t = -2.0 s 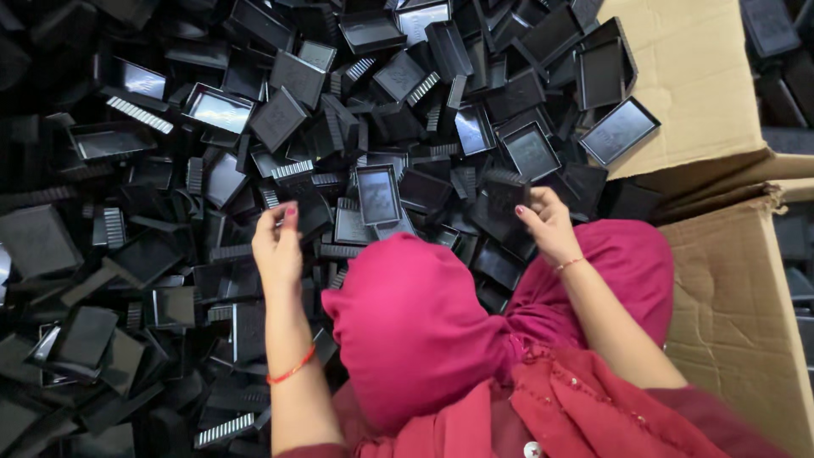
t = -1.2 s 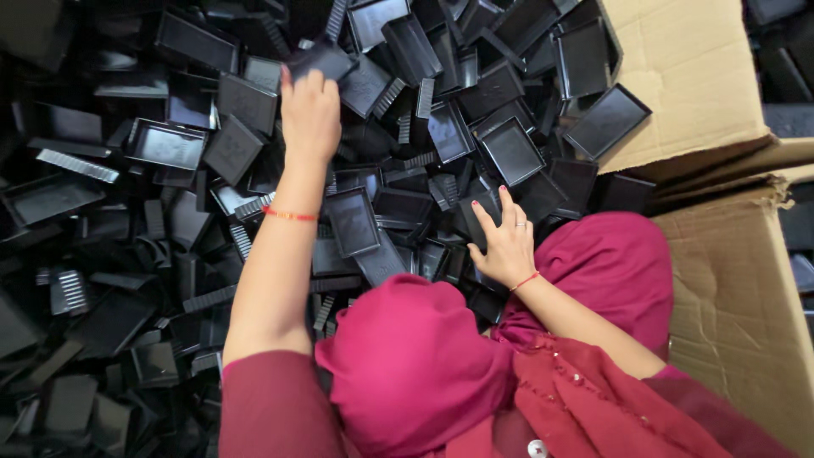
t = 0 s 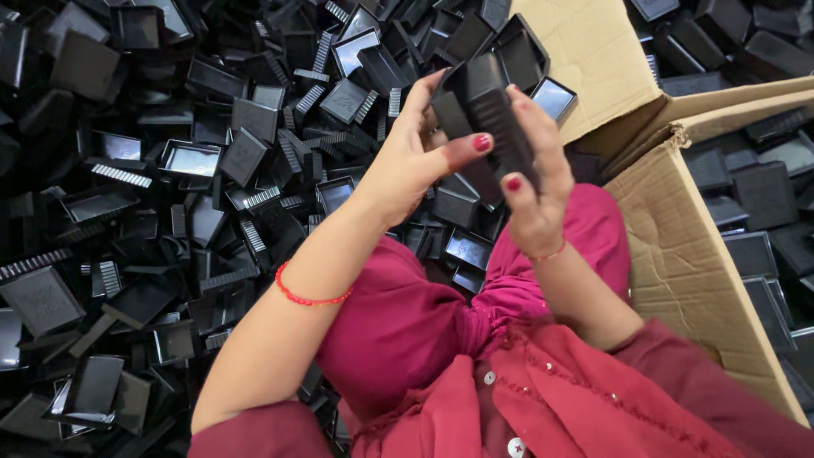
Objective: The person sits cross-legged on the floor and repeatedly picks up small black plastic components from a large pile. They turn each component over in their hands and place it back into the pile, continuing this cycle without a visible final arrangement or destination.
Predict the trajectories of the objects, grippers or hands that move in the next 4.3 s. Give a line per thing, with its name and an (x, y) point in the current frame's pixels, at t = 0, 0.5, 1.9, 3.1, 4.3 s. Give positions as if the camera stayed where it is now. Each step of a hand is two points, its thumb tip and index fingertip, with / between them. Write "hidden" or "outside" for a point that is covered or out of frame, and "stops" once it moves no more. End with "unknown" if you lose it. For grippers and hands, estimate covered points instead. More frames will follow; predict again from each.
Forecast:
black ribbed plastic case half: (499, 121) (504, 104) (499, 126) hidden hidden
black plastic tray: (458, 121) (475, 112) (481, 129) hidden hidden
left hand: (482, 148)/(460, 69) (494, 151)/(462, 70) (505, 133)/(464, 69) (284, 89)/(323, 84) (292, 204)/(239, 190)
right hand: (518, 169)/(532, 93) (506, 166)/(525, 99) (495, 175)/(516, 108) unknown

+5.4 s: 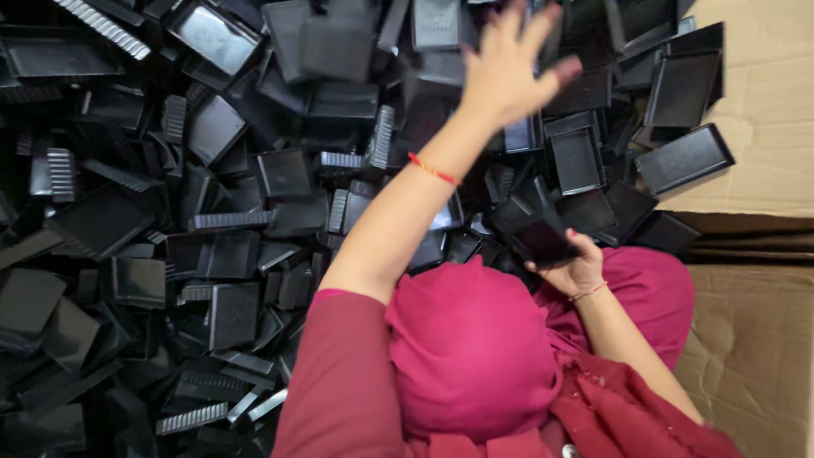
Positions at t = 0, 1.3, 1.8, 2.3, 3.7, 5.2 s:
black ribbed plastic case half: (537, 237) (520, 242) (516, 243) (516, 251) (581, 257) (535, 299)
black plastic tray: hidden hidden hidden hidden (354, 226) (518, 302)
right hand: (573, 230)/(540, 223) (546, 243)/(520, 227) (542, 244)/(509, 223) (541, 252)/(509, 234) (614, 257)/(576, 240) (550, 341)/(556, 284)

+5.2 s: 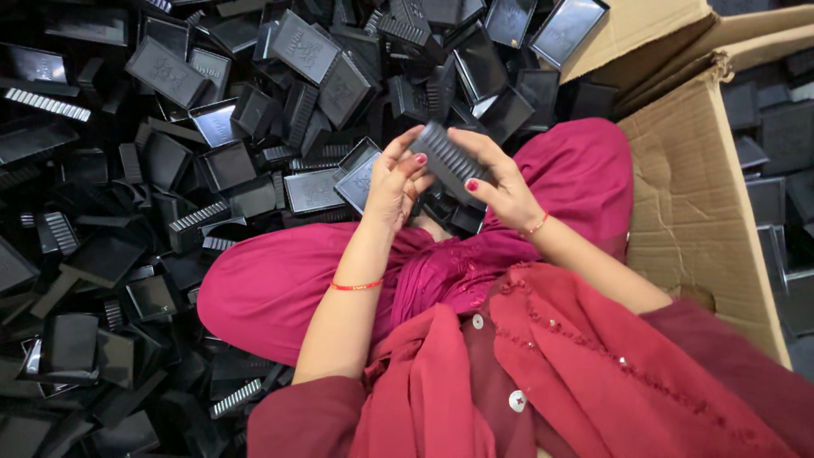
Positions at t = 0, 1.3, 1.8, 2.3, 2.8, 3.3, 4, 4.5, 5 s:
black ribbed plastic case half: hidden hidden hidden (375, 60) (500, 105) (490, 144) (440, 179) (454, 180) (454, 192)
black plastic tray: hidden hidden hidden hidden (253, 198) (279, 153) (433, 203) (443, 190) (447, 201)
embossed black plastic tray: (362, 176) (362, 176) (366, 159) hidden hidden hidden hidden hidden hidden
left hand: (423, 157)/(422, 127) (305, 123)/(299, 121) (173, 152)/(167, 149) (241, 145)/(234, 142) (292, 201)/(272, 182) (289, 158)/(283, 147) (417, 172)/(408, 152) (426, 169)/(420, 145) (434, 182)/(432, 161)
right hand: (466, 185)/(453, 136) (799, 174)/outside (370, 213)/(345, 204) (375, 118)/(360, 76) (504, 112)/(517, 76) (504, 153)/(519, 121) (447, 209)/(436, 161) (466, 200)/(460, 162) (461, 213)/(450, 174)

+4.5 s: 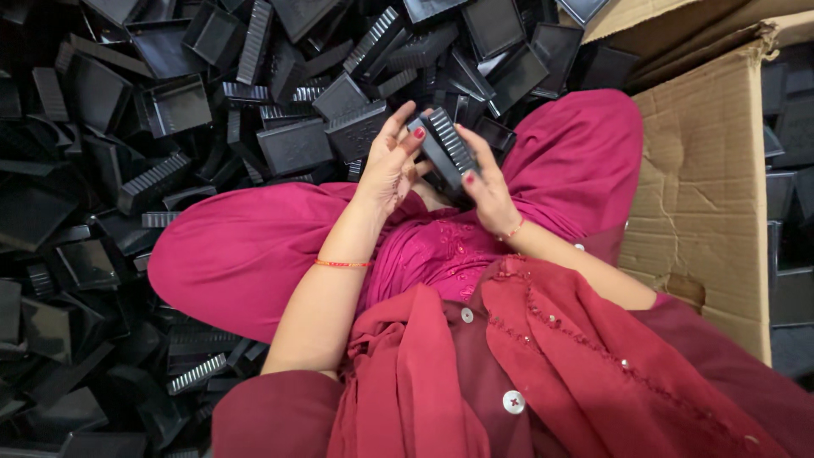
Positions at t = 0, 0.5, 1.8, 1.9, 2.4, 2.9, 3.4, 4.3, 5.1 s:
black ribbed plastic case half: hidden hidden hidden hidden hidden (503, 50) (480, 84) (474, 81) (429, 133)
black plastic tray: hidden hidden hidden hidden hidden hidden hidden (223, 27) (414, 143)
left hand: (419, 132)/(412, 103) (426, 148)/(424, 123) (173, 73)/(206, 70) (88, 51)/(126, 45) (115, 31)/(124, 37) (167, 59)/(110, 66) (223, 10)/outside (234, 30)/(214, 12) (398, 126)/(396, 88)
right hand: (464, 173)/(460, 127) (456, 187)/(446, 141) unknown

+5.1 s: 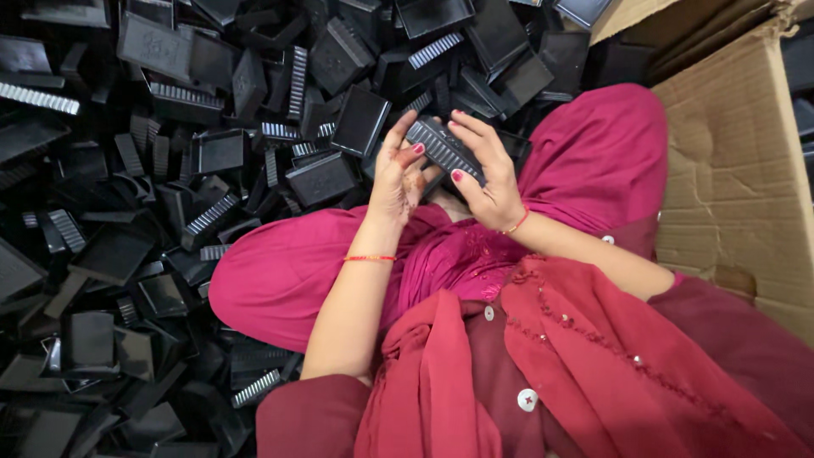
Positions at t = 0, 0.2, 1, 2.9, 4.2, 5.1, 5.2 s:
black ribbed plastic case half: (445, 150) (440, 151) (463, 137) hidden hidden hidden hidden
black ribbed plastic case half: hidden hidden hidden hidden (441, 36) (521, 34) (513, 51)
left hand: (416, 147)/(412, 113) (420, 150)/(417, 111) (430, 156)/(424, 118) (308, 129)/(345, 123) (222, 146)/(214, 151) (353, 124)/(276, 73) (365, 94)/(284, 48)
right hand: (455, 174)/(448, 129) (454, 177)/(441, 135) (475, 153)/(468, 114) unknown

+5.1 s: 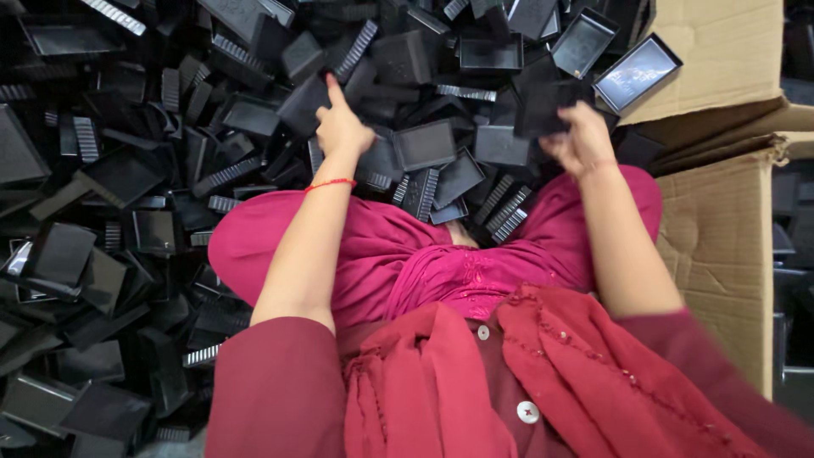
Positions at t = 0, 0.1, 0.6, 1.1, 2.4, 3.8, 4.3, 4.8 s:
black ribbed plastic case half: (549, 108) (539, 120) (514, 184) (524, 173) (533, 176) (522, 166) stops
left hand: (380, 137)/(326, 71) (399, 114)/(340, 51) (341, 64)/(313, 58) (353, 56)/(303, 70) (498, 107)/(493, 52) (303, 8)/outside (326, 24)/outside (400, 110)/(362, 72)
right hand: (559, 115)/(558, 109) (556, 144)/(553, 138) (566, 177)/(520, 167) (561, 163)/(509, 153) (568, 179)/(527, 164) (560, 156)/(510, 153) (560, 158)/(510, 155) (555, 164)/(512, 158)

